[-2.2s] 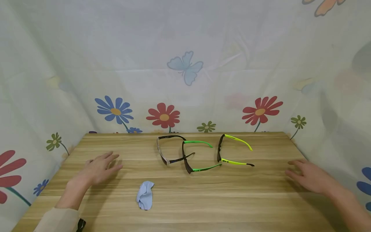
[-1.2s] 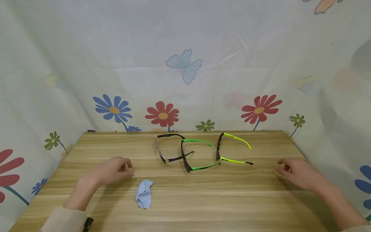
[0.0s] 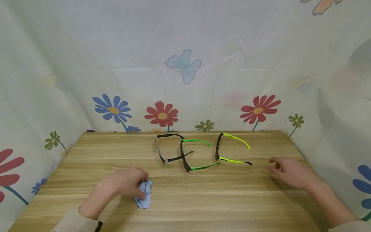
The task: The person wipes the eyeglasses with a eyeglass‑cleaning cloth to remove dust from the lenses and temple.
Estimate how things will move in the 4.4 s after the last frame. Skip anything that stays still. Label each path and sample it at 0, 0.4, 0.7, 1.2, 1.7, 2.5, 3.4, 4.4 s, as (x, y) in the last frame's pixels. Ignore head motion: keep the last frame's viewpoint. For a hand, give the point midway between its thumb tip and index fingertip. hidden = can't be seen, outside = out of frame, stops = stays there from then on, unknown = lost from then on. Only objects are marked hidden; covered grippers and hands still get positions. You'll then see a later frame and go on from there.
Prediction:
light blue cleaning cloth: (144, 195) (145, 193) (145, 193) (146, 193) (146, 192) (164, 184) (167, 185) (167, 186)
left hand: (151, 189) (152, 187) (152, 187) (153, 188) (153, 185) (171, 177) (173, 179) (174, 179)
right hand: (268, 165) (260, 164) (253, 164) (240, 161) (234, 160) (229, 160) (226, 164) (229, 158)

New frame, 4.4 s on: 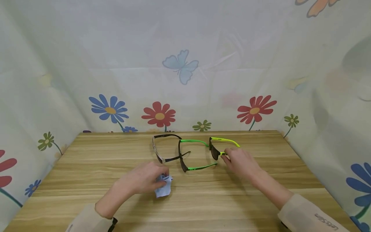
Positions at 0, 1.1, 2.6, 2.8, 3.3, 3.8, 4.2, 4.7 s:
light blue cleaning cloth: (164, 186) (170, 179) (185, 165) (187, 165) (190, 165) (194, 165) (190, 162) (186, 162)
black sunglasses with neon yellow temples: (219, 148) (216, 141) (194, 155) (194, 154) (193, 154) (200, 159) (197, 158) (194, 158)
left hand: (170, 179) (174, 173) (189, 162) (191, 162) (196, 162) (199, 161) (194, 160) (191, 158)
right hand: (226, 157) (232, 149) (211, 159) (210, 160) (209, 162) (207, 163) (210, 161) (210, 160)

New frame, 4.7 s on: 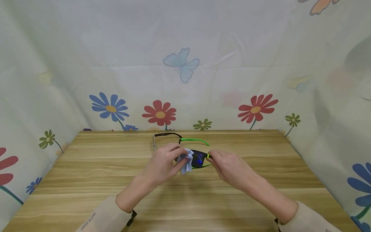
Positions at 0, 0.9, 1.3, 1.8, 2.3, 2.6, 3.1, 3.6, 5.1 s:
light blue cleaning cloth: (187, 161) (194, 164) (192, 163) (186, 161) (188, 161) (192, 162) (195, 166) (192, 166) (179, 159)
left hand: (191, 158) (197, 161) (195, 160) (190, 158) (193, 157) (196, 159) (198, 162) (195, 162) (183, 154)

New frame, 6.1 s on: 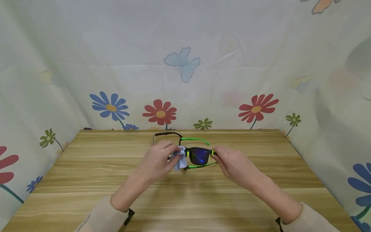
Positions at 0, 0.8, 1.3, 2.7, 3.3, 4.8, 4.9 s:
light blue cleaning cloth: (180, 159) (178, 159) (175, 159) (182, 160) (182, 161) (183, 173) (183, 173)
black sunglasses with neon yellow temples: (191, 155) (191, 154) (193, 153) (190, 159) (191, 160) (192, 165) (192, 165)
left hand: (185, 154) (182, 154) (180, 153) (186, 155) (187, 155) (190, 167) (189, 167)

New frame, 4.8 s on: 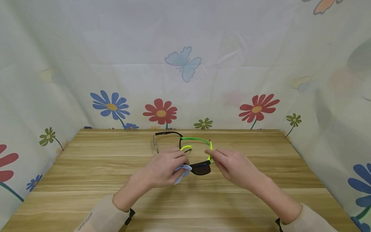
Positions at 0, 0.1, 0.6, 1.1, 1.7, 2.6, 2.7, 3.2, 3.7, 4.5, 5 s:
light blue cleaning cloth: (183, 172) (183, 172) (186, 170) (189, 172) (188, 172) (187, 167) (186, 167) (189, 164) (192, 165) (195, 170) (195, 167)
black sunglasses with neon yellow temples: (192, 164) (192, 164) (192, 163) (191, 162) (191, 162) (183, 160) (182, 160) (181, 158) (180, 159) (178, 162) (181, 160)
left hand: (190, 166) (190, 166) (189, 167) (189, 167) (189, 170) (192, 159) (191, 161) (191, 164) (193, 166) (197, 169) (194, 167)
right hand: (211, 154) (211, 153) (213, 152) (210, 154) (210, 158) (206, 161) (205, 162) (203, 160) (203, 162) (202, 162) (205, 161)

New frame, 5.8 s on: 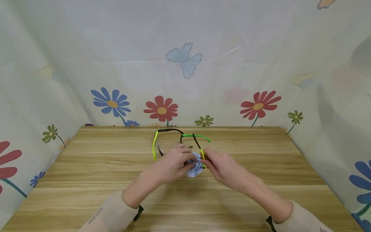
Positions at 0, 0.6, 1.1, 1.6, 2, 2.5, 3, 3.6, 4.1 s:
light blue cleaning cloth: (196, 166) (196, 164) (196, 164) (196, 165) (197, 167) (195, 168) (194, 162) (187, 162) (183, 163)
black sunglasses with neon yellow temples: (179, 159) (179, 159) (179, 158) (178, 158) (180, 158) (181, 158) (186, 157) (190, 157) (190, 158)
left hand: (198, 163) (199, 160) (197, 160) (200, 162) (200, 162) (196, 163) (196, 156) (188, 157) (183, 161)
right hand: (204, 160) (204, 161) (204, 160) (203, 160) (202, 161) (204, 162) (209, 160) (214, 158) (212, 157)

